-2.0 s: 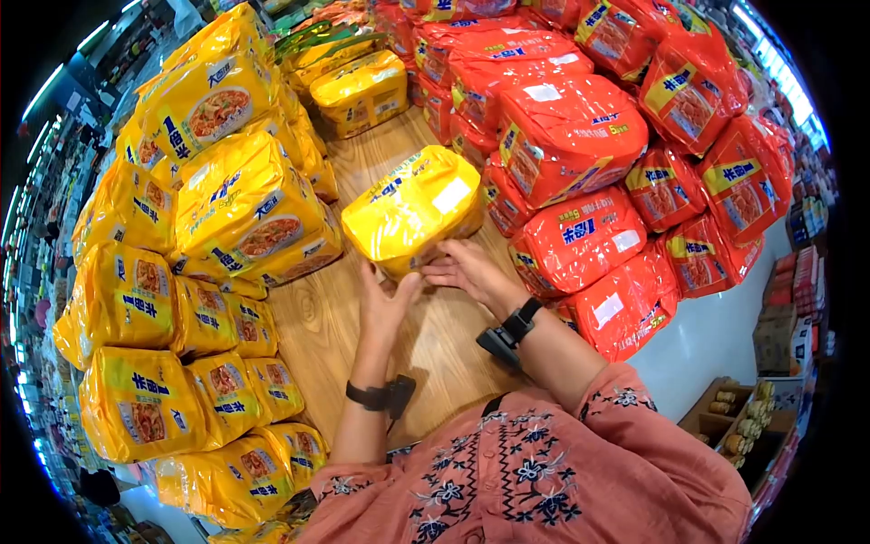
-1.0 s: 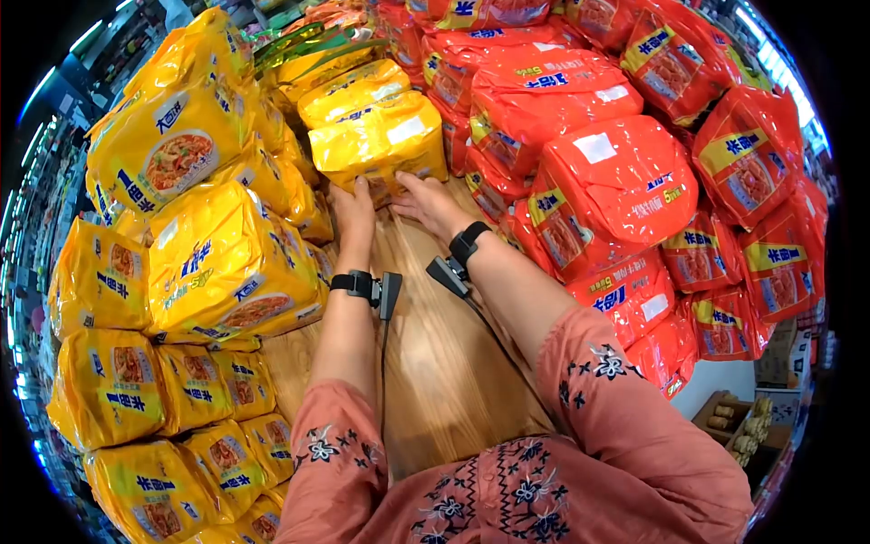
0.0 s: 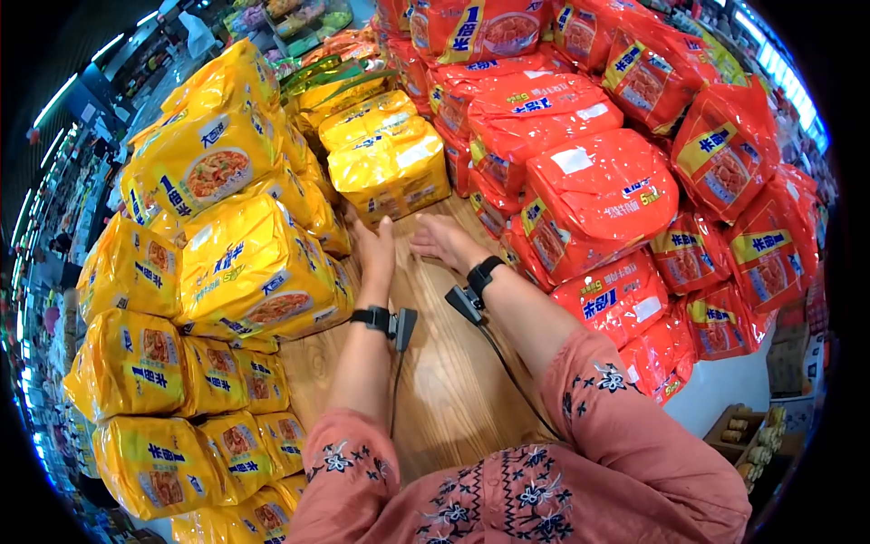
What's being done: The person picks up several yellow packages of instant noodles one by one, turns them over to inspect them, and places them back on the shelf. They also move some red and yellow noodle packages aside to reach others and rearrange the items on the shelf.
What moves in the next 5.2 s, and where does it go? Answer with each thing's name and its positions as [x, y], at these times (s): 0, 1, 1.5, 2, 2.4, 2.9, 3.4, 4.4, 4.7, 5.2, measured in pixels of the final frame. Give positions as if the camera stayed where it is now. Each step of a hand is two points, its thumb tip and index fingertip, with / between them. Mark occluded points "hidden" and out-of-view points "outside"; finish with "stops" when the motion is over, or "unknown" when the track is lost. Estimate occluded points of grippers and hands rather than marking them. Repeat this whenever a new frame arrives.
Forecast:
yellow instant noodle multipack: [252, 268] [252, 267] [285, 281] [413, 337] [431, 367] [430, 372] [432, 383] [434, 385] [432, 382] [431, 375]
left hand: [388, 219]/[359, 214] [286, 382]/[287, 368] [228, 370]/[234, 346] [318, 407]/[342, 376] [354, 424]/[367, 399] [366, 423]/[366, 398] [372, 432]/[369, 408] stops
right hand: [417, 213]/[417, 220] [268, 248]/[286, 252] [342, 298]/[362, 305] [496, 366]/[507, 372] [501, 381]/[514, 388] [498, 394]/[497, 386] [496, 402]/[501, 400] [497, 401]/[501, 401] [497, 398]/[500, 395] [496, 389]/[500, 389]

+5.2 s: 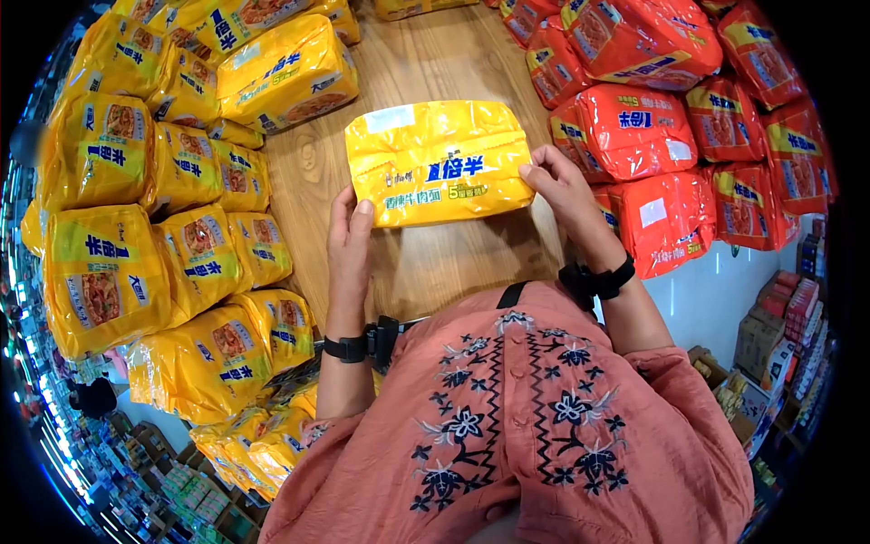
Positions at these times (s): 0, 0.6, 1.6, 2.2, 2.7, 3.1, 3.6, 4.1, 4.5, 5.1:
yellow instant noodle multipack: [439, 163] [442, 156] [416, 175] [372, 200] [384, 196] [387, 190] [392, 185] [391, 184] [394, 206] [381, 245]
left hand: [364, 203]/[365, 184] [362, 191]/[368, 176] [390, 213]/[384, 194] [329, 244]/[349, 228] [333, 237]/[350, 226] [338, 233]/[361, 221] [342, 228]/[366, 216] [314, 196]/[316, 186] [306, 225]/[314, 217] [302, 261]/[305, 253]
right hand: [524, 167]/[526, 172] [528, 125]/[518, 114] [478, 188]/[483, 190] [422, 296]/[401, 280] [445, 173]/[432, 166] [420, 129]/[419, 106] [402, 100]/[394, 108] [460, 123]/[449, 137] [466, 159]/[458, 163] [460, 237]/[454, 231]

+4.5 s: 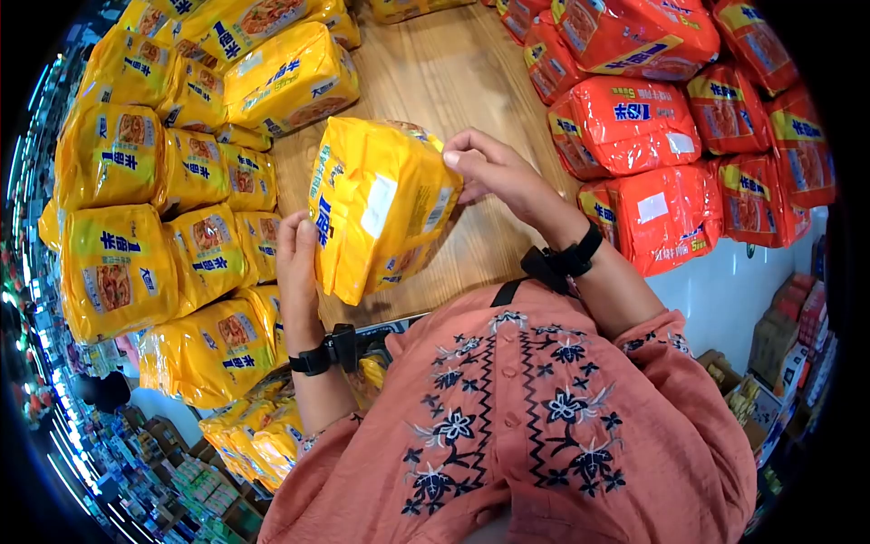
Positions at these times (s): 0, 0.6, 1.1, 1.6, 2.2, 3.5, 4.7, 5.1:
yellow instant noodle multipack: [385, 204] [372, 241] [418, 212] [411, 211] [417, 202] [445, 161] [410, 146] [424, 105]
left hand: [304, 223]/[312, 215] [302, 257]/[306, 249] [355, 223]/[342, 205] [362, 249]/[365, 230] [364, 257]/[354, 241] [444, 237]/[423, 168] [351, 184]/[348, 164] [373, 143]/[374, 132]
right hand: [450, 156]/[446, 160] [442, 232]/[439, 226] [490, 161]/[472, 178] [475, 171]/[466, 172] [504, 225]/[493, 189] [539, 166]/[526, 153] [498, 174]/[496, 165] [512, 123]/[497, 137]

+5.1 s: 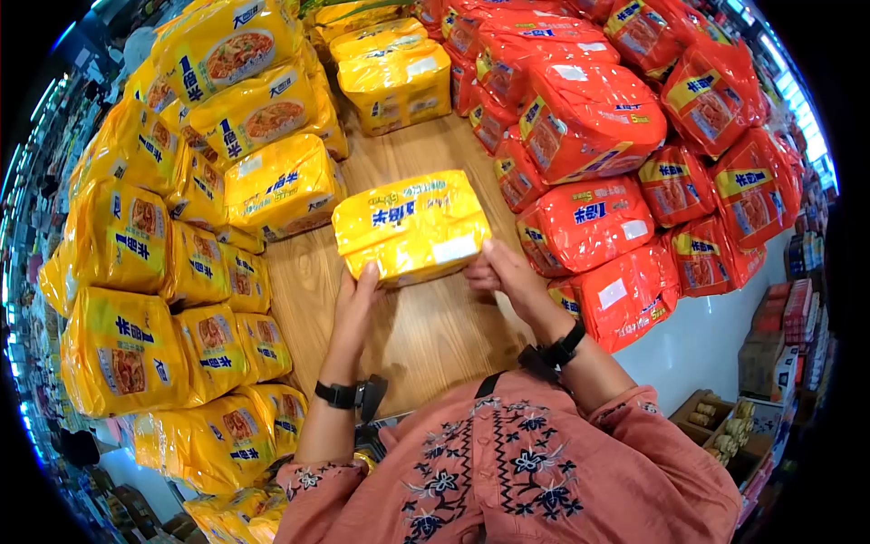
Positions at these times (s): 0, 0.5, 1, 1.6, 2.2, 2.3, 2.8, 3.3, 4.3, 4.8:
yellow instant noodle multipack: [412, 227] [420, 132] [416, 124] [418, 135] stops
yellow instant noodle multipack: [283, 188] [283, 188] [283, 188] [283, 188] [285, 186] [285, 186] [325, 219] [375, 250] [362, 238] [371, 250]
left hand: [370, 264]/[367, 250] [386, 143]/[381, 143] [387, 133]/[383, 134] [282, 198]/[298, 208] [290, 204]/[303, 212] [282, 203]/[295, 212] [331, 250]/[341, 255] [287, 305]/[294, 298] [285, 262]/[307, 257] [299, 283]/[325, 271]
right hand: [487, 242]/[474, 253] [465, 150]/[456, 156] [455, 140]/[452, 146] [430, 212]/[427, 214] [440, 245]/[434, 242] [441, 250]/[434, 247] [453, 249]/[447, 248] [455, 248]/[445, 251] [422, 219]/[411, 218] [434, 231]/[419, 237]

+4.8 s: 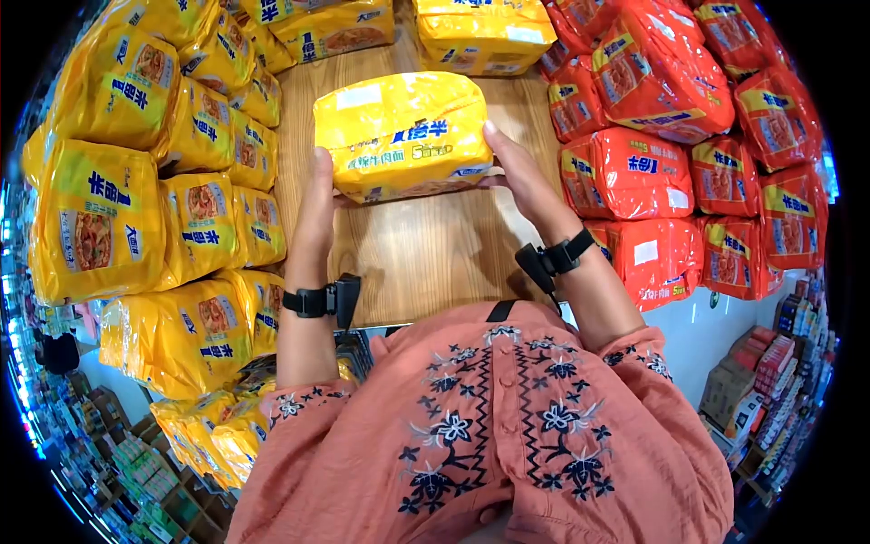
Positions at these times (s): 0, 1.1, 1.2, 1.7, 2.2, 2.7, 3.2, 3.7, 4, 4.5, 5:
yellow instant noodle multipack: [404, 136] [408, 142] [406, 142] [409, 143] [432, 165] [439, 169] [436, 169] [430, 149] [426, 139] [423, 137] [446, 142]
left hand: [319, 150]/[349, 146] [332, 140]/[339, 141] [331, 136]/[327, 130] [334, 124]/[340, 123] [333, 184]/[351, 204] [368, 115]/[376, 116] [348, 208]/[351, 187] [352, 167]/[363, 163] [348, 141]/[363, 146] [345, 138]/[363, 147] [394, 161]/[381, 142]
right hand: [491, 125]/[466, 131] [492, 146]/[473, 143] [492, 146]/[474, 143] [508, 161]/[496, 172] [510, 140]/[500, 131] [514, 193]/[504, 179] [520, 162]/[501, 159] [517, 132]/[495, 141] [506, 123]/[490, 117] [503, 121]/[489, 117] [524, 127]/[510, 131]

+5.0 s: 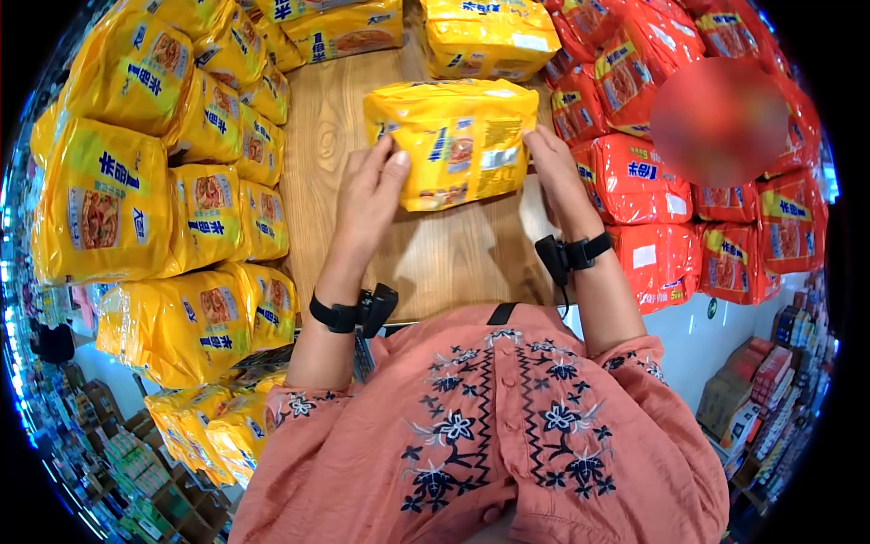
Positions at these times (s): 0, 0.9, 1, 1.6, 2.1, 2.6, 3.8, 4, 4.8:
yellow instant noodle multipack: [451, 143] [480, 144] [479, 145] [449, 167] [454, 159] [503, 96] [510, 92] stops
left hand: [401, 159]/[388, 141] [490, 228]/[479, 176] [485, 225]/[472, 173] [387, 189]/[383, 192] [393, 168]/[405, 169] [456, 82]/[459, 91] outside unknown
right hand: [527, 132]/[514, 135] [553, 142]/[534, 148] [552, 143]/[533, 148] [524, 194]/[511, 184] [534, 188]/[518, 187] [544, 145]/[534, 143] [480, 159]/[467, 164] [476, 146]/[460, 151] [494, 131]/[470, 139]

